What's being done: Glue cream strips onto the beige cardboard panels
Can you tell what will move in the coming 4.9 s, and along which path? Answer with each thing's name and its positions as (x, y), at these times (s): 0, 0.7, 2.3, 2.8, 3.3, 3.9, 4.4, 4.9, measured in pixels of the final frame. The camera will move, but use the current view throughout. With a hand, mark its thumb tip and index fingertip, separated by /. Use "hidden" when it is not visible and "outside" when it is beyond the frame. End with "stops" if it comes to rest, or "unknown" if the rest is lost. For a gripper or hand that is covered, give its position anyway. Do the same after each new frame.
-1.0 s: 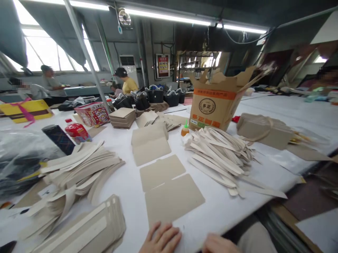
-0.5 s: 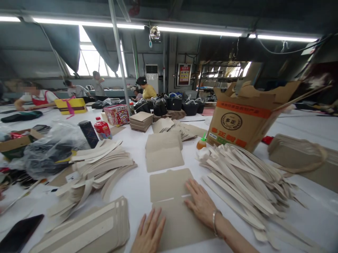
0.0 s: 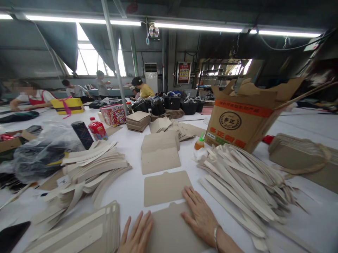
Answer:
stack of beige panels with cream strips: (82, 233) (82, 233) (82, 233) (82, 233) (82, 233) (82, 233) (78, 249) outside
flat beige cardboard panel: (173, 231) (181, 227) (147, 248) stops
left hand: (153, 246)/(155, 218) (171, 223)/(165, 198) (166, 232)/(157, 196) outside/(101, 232) outside/(64, 245) outside outside outside
right hand: (183, 213)/(183, 192) (191, 212)/(186, 197) (191, 204)/(183, 200) unknown

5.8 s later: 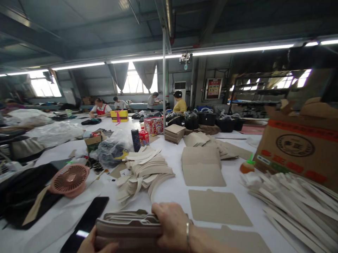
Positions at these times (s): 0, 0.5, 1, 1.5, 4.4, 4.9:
stack of beige panels with cream strips: (132, 231) (127, 237) (147, 237) (149, 230) hidden outside
left hand: (118, 239)/(111, 221) outside/(117, 230) outside/(121, 232) (133, 250)/(127, 230) outside outside

